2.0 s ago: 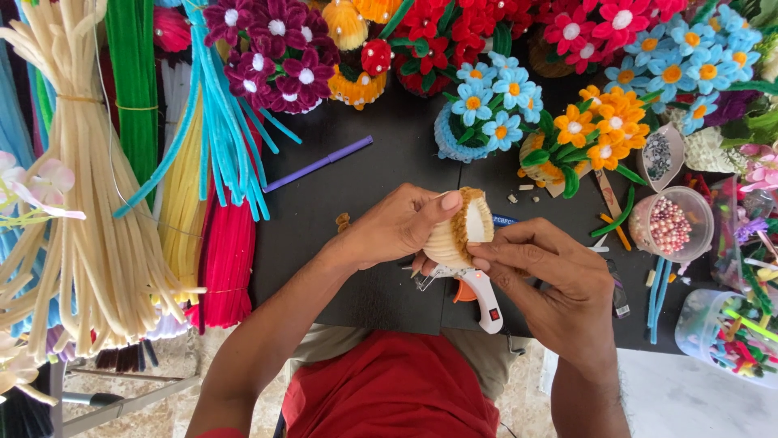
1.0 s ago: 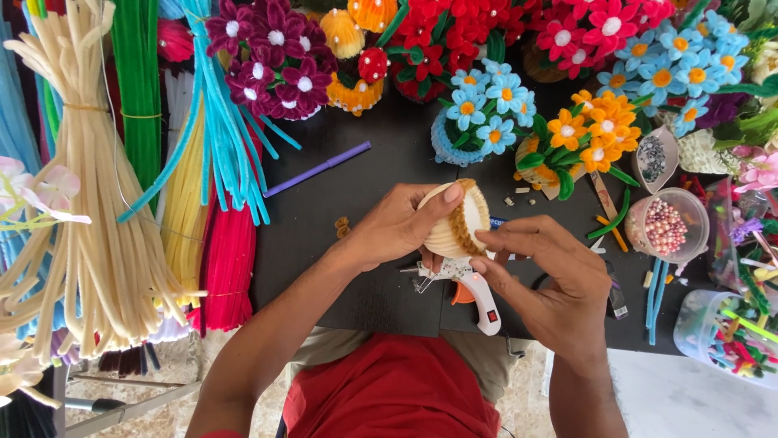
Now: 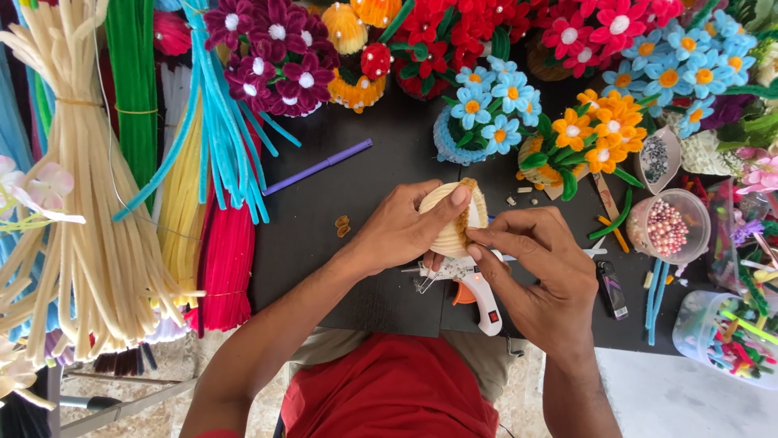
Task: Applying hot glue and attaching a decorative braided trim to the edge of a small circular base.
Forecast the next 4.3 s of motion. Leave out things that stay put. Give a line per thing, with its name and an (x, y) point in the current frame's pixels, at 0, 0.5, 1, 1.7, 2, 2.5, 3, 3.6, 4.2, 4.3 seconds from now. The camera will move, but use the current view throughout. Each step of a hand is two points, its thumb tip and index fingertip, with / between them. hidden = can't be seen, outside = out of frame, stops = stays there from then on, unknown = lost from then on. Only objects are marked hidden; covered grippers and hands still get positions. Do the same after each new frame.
small round cream pipe-cleaner pot: (455, 219) (450, 203) (447, 197) (450, 203) (453, 200) (462, 208) (471, 212) stops
brown braided trim: (463, 229) (471, 218) (467, 209) (475, 212) (470, 223) (473, 226) (475, 230) (471, 235) stops
left hand: (467, 191)/(461, 223) (473, 204)/(439, 208) (476, 226)/(432, 202) (489, 269)/(442, 190) (467, 200)/(448, 201) (453, 177)/(473, 209) (458, 186)/(482, 201) (472, 221)/(483, 210) (471, 221)/(484, 209) (469, 224)/(486, 198)
right hand: (471, 247)/(475, 230) (474, 237)/(488, 218) (469, 230)/(482, 226) (471, 231)/(488, 215) (472, 240)/(501, 202) (480, 248)/(494, 225) (492, 240)/(495, 218) (491, 248)/(491, 230) (492, 250)/(491, 235) (492, 250)/(489, 237)

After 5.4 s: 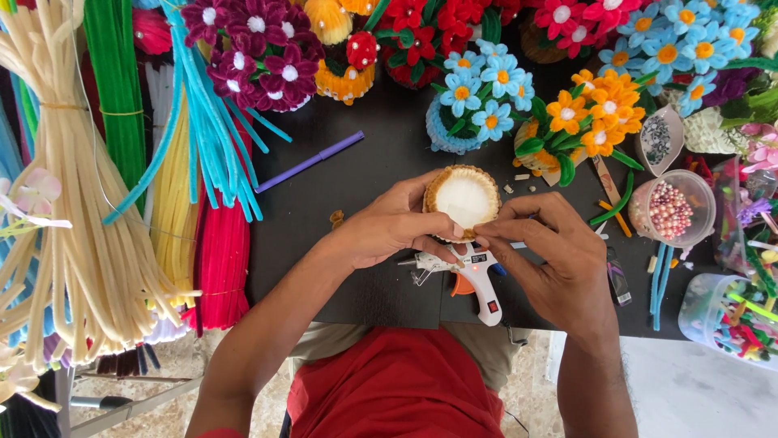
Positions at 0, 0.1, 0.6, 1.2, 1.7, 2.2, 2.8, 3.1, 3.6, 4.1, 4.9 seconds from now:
left hand: (462, 233)/(480, 181) (461, 233)/(479, 182) (462, 235)/(480, 189) (469, 218)/(483, 198) (467, 231)/(473, 216) (465, 232)/(468, 223) (463, 241)/(473, 170) (469, 248)/(474, 168) (470, 237)/(467, 162) (468, 234)/(464, 159) (465, 243)/(469, 165)
right hand: (484, 238)/(482, 225) (484, 239)/(481, 226) (484, 239)/(482, 224) (488, 241)/(484, 228) (482, 245)/(480, 228) (483, 241)/(479, 229) (491, 256)/(510, 223) (501, 259)/(520, 237) (508, 267)/(519, 252) (505, 281)/(511, 266) (472, 292)/(472, 291)

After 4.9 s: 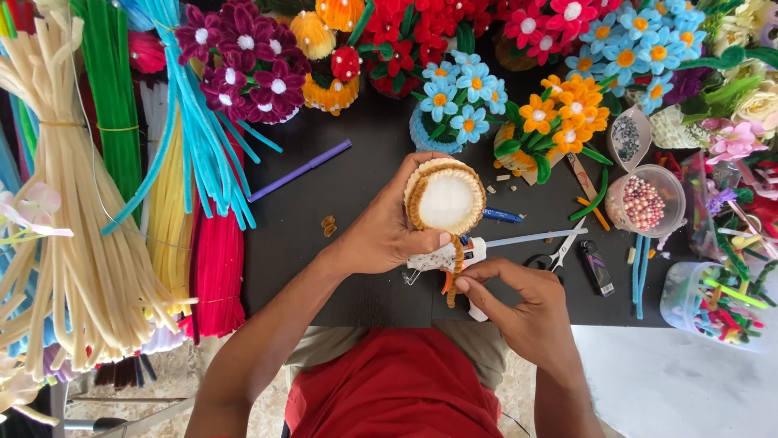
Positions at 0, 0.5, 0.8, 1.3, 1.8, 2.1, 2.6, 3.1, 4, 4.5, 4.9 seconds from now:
small round cream pipe-cleaner pot: (445, 198) (445, 199) (445, 199) (443, 205) (435, 212) (434, 209) (402, 195) (423, 197) (433, 183) stops
brown braided trim: (453, 238) (454, 239) (452, 240) (449, 248) (436, 256) (436, 255) (408, 245) (427, 241) (441, 221) stops
white hot glue gun: (457, 258) (457, 258) (457, 258) (457, 258) (457, 258) (460, 262) (497, 287) (639, 312) (523, 272) stops
left hand: (450, 236)/(451, 164) (451, 237)/(452, 167) (451, 236)/(452, 166) (448, 249)/(455, 170) (433, 255)/(455, 177) (428, 261)/(451, 176) (395, 254)/(423, 156) (420, 247)/(435, 157) (439, 226)/(437, 148) stops
right hand: (460, 284)/(461, 284) (448, 277)/(449, 281) (442, 281)/(443, 285) (445, 288)/(441, 280) (473, 290)/(495, 272) (451, 301)/(480, 279) (495, 319)/(502, 303) (590, 325)/(577, 303) (505, 294)/(509, 268) (502, 293)/(505, 274) (502, 291)/(503, 277)

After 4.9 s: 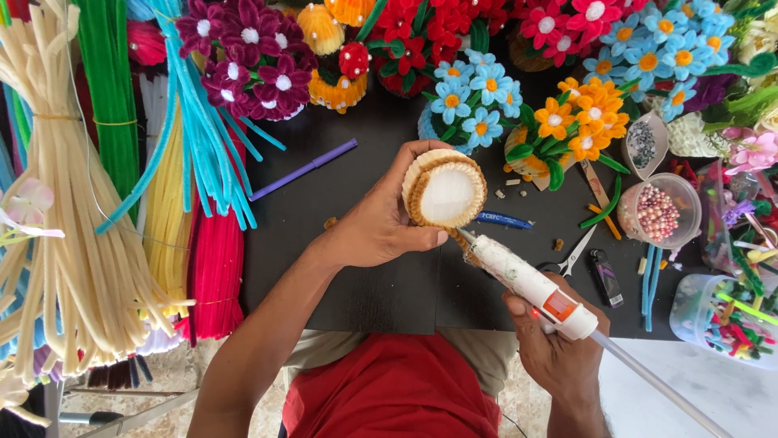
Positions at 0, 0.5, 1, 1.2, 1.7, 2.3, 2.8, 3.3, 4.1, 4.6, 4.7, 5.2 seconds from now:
white hot glue gun: (534, 287) (534, 287) (535, 288) (536, 288) (540, 286) (544, 285) (545, 284) (548, 281) (553, 277) (556, 274) stops
right hand: (512, 303)/(512, 288) (511, 303)/(519, 287) (512, 303)/(523, 288) (513, 303)/(523, 290) (518, 302)/(532, 282) (521, 299)/(531, 277) (522, 301)/(533, 279) (525, 297)/(537, 279) (529, 292)/(540, 276) (530, 290)/(545, 271) (532, 287)/(543, 274) (537, 284)/(549, 272)

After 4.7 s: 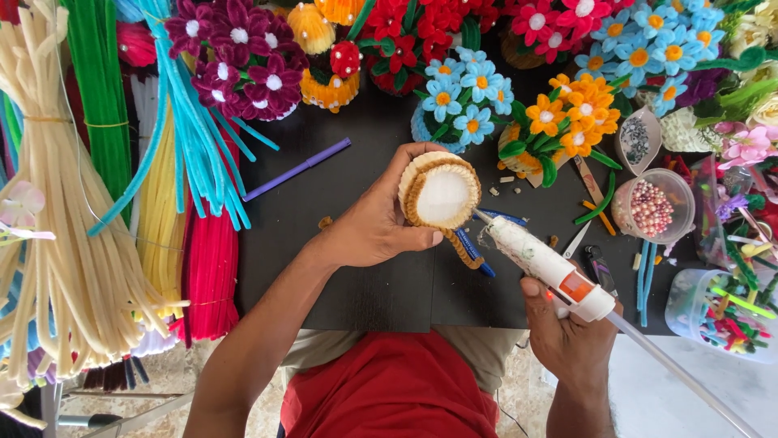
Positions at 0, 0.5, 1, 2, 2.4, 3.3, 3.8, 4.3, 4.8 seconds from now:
white hot glue gun: (550, 270) (554, 267) (555, 263) (558, 257) (557, 252) (557, 247) (556, 246) (556, 245) (559, 252)
right hand: (526, 284)/(537, 270) (531, 281)/(543, 269) (533, 277)/(540, 270) (534, 272)/(542, 266) (536, 267)/(540, 260) (533, 264)/(542, 256) (532, 263)/(544, 254) (533, 262)/(541, 256) (537, 267)/(540, 260)

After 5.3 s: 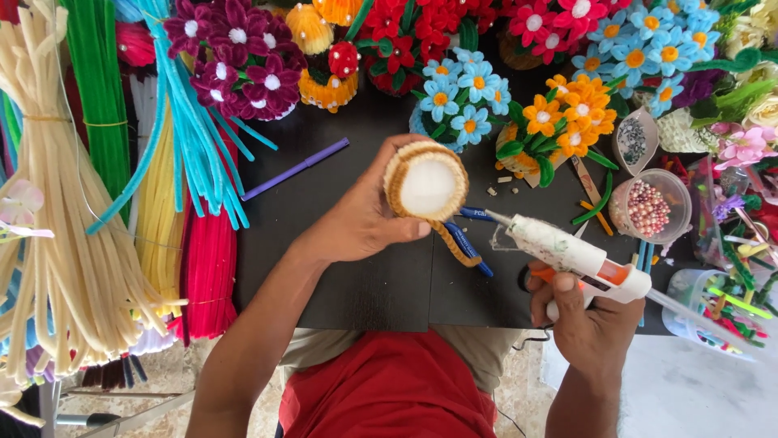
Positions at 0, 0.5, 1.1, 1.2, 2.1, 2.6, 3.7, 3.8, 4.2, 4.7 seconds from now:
small round cream pipe-cleaner pot: (427, 183) (368, 157) (401, 169) (404, 171) (420, 179) (428, 195) (429, 211) (429, 211) (430, 214) (431, 204)
brown braided trim: (436, 225) (385, 209) (414, 215) (417, 217) (429, 220) (430, 223) (435, 234) (434, 235) (438, 239) (439, 232)
white hot glue gun: (575, 260) (500, 270) (467, 263) (466, 263) (452, 269) stops
left hand: (431, 228)/(433, 148) (378, 210)/(388, 139) (406, 215)/(414, 141) (408, 215)/(416, 143) (420, 218)/(428, 153) (426, 197)/(440, 181) (435, 214)/(437, 203) (437, 215)/(439, 204) (439, 216)/(438, 212) (434, 209)/(441, 186)
right hand: (563, 273)/(540, 264) (488, 288)/(499, 315) (456, 287)/(502, 315) (458, 290)/(507, 310) (443, 278)/(466, 240) (461, 262)/(459, 247) (455, 249)/(443, 230) (455, 249)/(442, 229) (456, 248)/(442, 242) (458, 271)/(462, 230)

